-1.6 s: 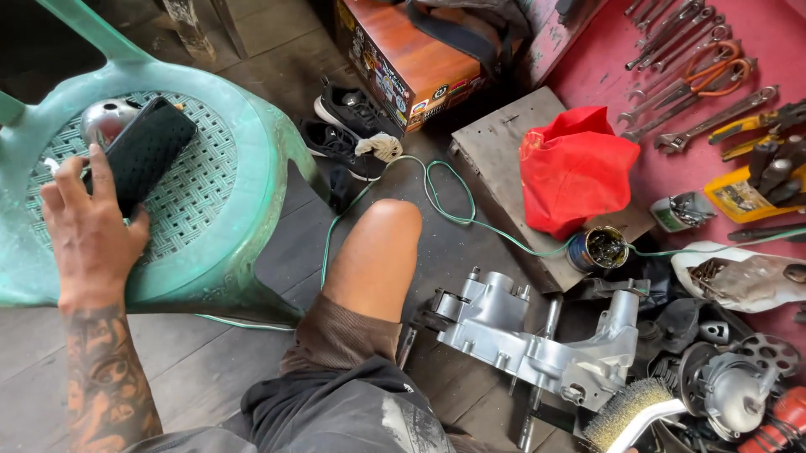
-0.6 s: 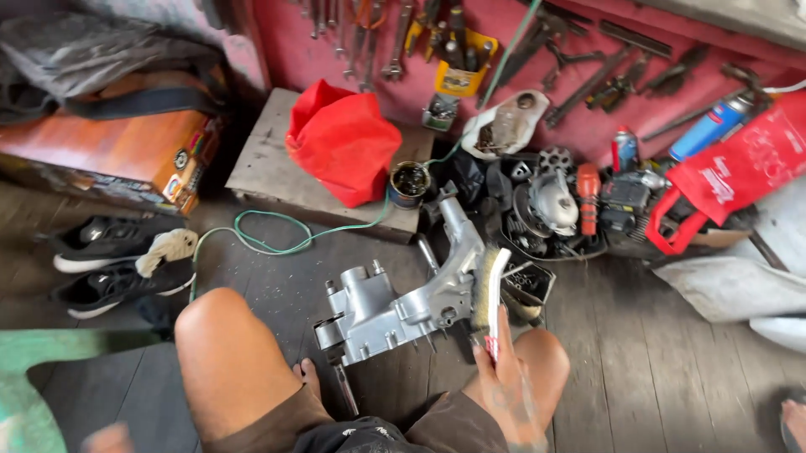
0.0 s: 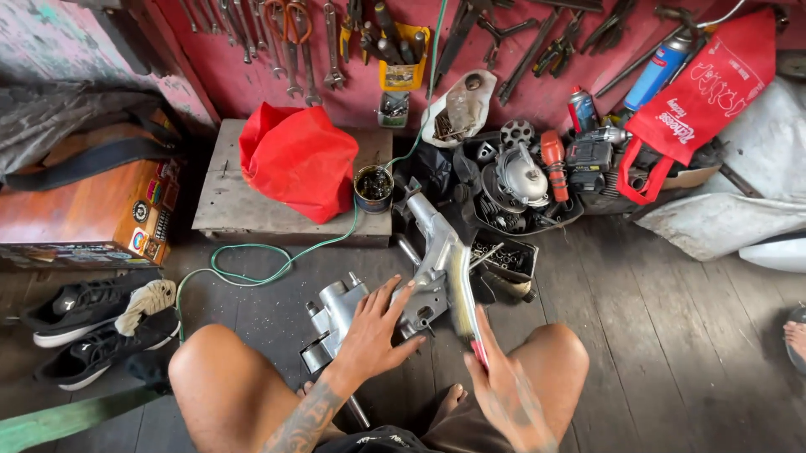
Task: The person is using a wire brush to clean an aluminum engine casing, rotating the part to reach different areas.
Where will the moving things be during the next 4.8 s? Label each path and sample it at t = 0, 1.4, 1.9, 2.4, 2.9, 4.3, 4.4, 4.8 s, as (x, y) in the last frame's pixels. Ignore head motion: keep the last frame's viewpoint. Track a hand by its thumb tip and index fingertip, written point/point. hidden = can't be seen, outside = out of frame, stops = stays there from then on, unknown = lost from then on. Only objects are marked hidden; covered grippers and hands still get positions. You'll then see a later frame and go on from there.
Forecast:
wire brush with red handle: (465, 302) (469, 285) (467, 288) (466, 282) (466, 279) (464, 308) (462, 284) (465, 312)
right hand: (469, 354)/(483, 303) (467, 339)/(480, 290) (464, 342)/(482, 297) (461, 335)/(481, 290) (461, 333)/(482, 289) (468, 359)/(484, 308) (461, 335)/(480, 288) (468, 351)/(482, 315)

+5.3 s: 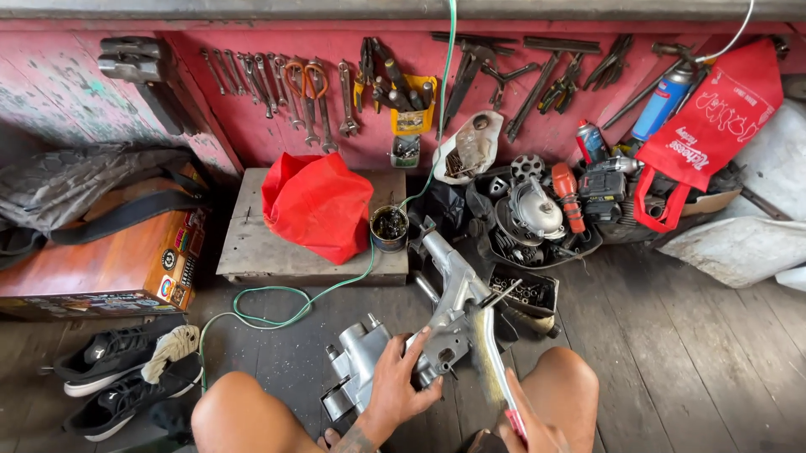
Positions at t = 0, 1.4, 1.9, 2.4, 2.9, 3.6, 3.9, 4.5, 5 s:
wire brush with red handle: (491, 360) (491, 359) (493, 366) (514, 358) (517, 381) (493, 365) (490, 328) (490, 339) (492, 347)
right hand: (504, 420)/(512, 365) (499, 420)/(510, 365) (508, 430)/(513, 371) (541, 416)/(536, 362) (584, 450)/(553, 399) (502, 419)/(510, 370) (498, 392)/(503, 345) (510, 408)/(509, 353) (510, 418)/(507, 361)

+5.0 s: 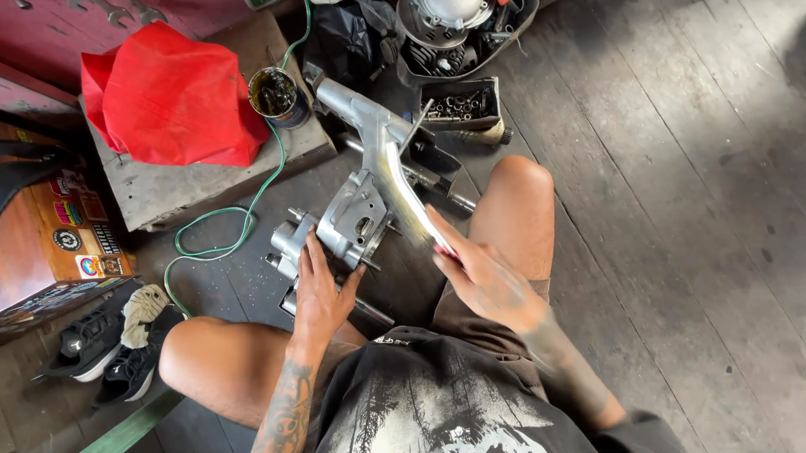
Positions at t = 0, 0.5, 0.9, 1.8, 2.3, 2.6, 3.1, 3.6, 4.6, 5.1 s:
wire brush with red handle: (404, 198) (399, 133) (397, 191) (412, 205) (415, 208) (406, 182) (403, 194) (407, 196) (521, 244) (407, 159)
aluminum engine casing: (350, 211) (351, 212) (347, 215) (346, 219) (343, 214) (346, 213) (348, 215) (348, 212) (373, 201) (363, 207)
left hand: (366, 267)/(310, 226) (366, 270)/(309, 227) (367, 263)/(321, 221) (376, 264)/(320, 212) (358, 255)/(324, 213) (359, 257)/(324, 214) (362, 255)/(324, 212) (367, 256)/(325, 219) (368, 261)/(318, 214) (371, 257)/(321, 209)
right hand: (444, 260)/(425, 205) (423, 208)/(417, 154) (437, 241)/(427, 193) (447, 253)/(438, 199) (453, 255)/(438, 203) (439, 235)/(434, 186) (437, 245)/(428, 193) (439, 257)/(431, 204) (541, 309)/(539, 256) (433, 224)/(427, 176)

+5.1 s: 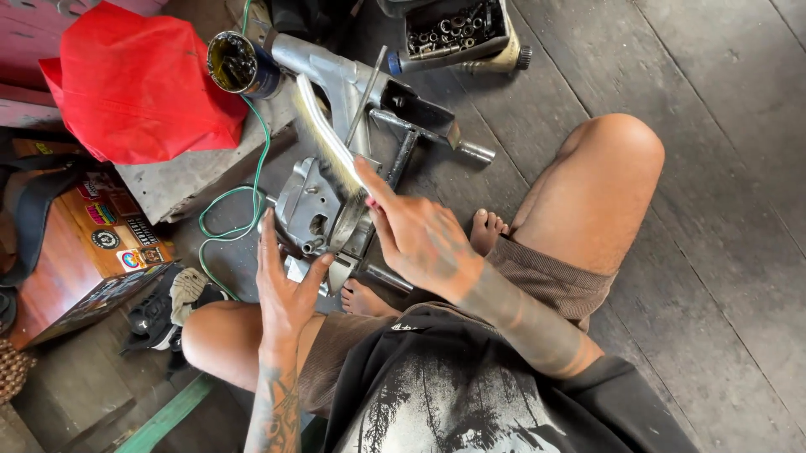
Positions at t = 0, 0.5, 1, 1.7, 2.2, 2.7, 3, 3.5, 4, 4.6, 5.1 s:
wire brush with red handle: (335, 145) (303, 109) (387, 213) (339, 173) (385, 170) (306, 100) (386, 190) (320, 86) (301, 124) (337, 180) (357, 141)
aluminum engine casing: (322, 195) (314, 194) (318, 190) (304, 196) (316, 191) (313, 198) (314, 194) (311, 192) (303, 195) (308, 192) (315, 196)
right hand: (382, 219)/(365, 162) (354, 191)/(334, 133) (444, 274)/(419, 221) (393, 242)/(360, 187) (441, 252)/(419, 191) (352, 169)/(340, 113) (447, 271)/(424, 209) (338, 180)/(311, 129) (343, 181)/(318, 130) (395, 242)/(364, 189) (438, 233)/(389, 167)

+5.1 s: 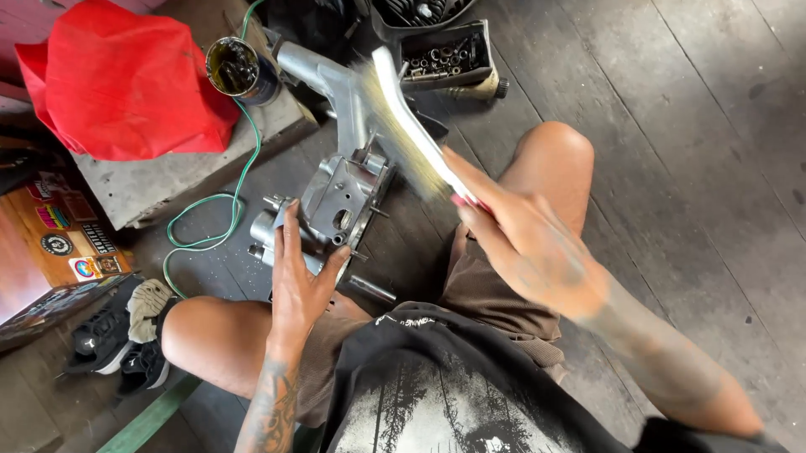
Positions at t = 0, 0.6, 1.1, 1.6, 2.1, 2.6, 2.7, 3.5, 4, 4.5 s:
wire brush with red handle: (409, 132) (353, 102) (335, 113) (412, 211) (374, 128) (318, 123) (320, 100) (386, 211) (431, 191) (347, 134)
aluminum engine casing: (340, 191) (342, 193) (338, 194) (336, 189) (334, 188) (325, 191) (322, 190) (309, 216) (321, 196) (329, 190)
left hand: (352, 246)/(296, 197) (349, 246)/(291, 197) (344, 249)/(290, 199) (342, 246)/(285, 198) (339, 246)/(283, 197) (338, 245)/(282, 196) (337, 247)/(278, 197) (342, 245)/(289, 198) stops
right hand: (476, 217)/(436, 157) (416, 182)/(396, 131) (377, 172)/(364, 128) (463, 274)/(442, 224) (411, 187)/(397, 135) (370, 177)/(349, 133) (372, 166)/(346, 122) (417, 270)/(412, 210) (462, 277)/(461, 211) (392, 204)/(380, 156)

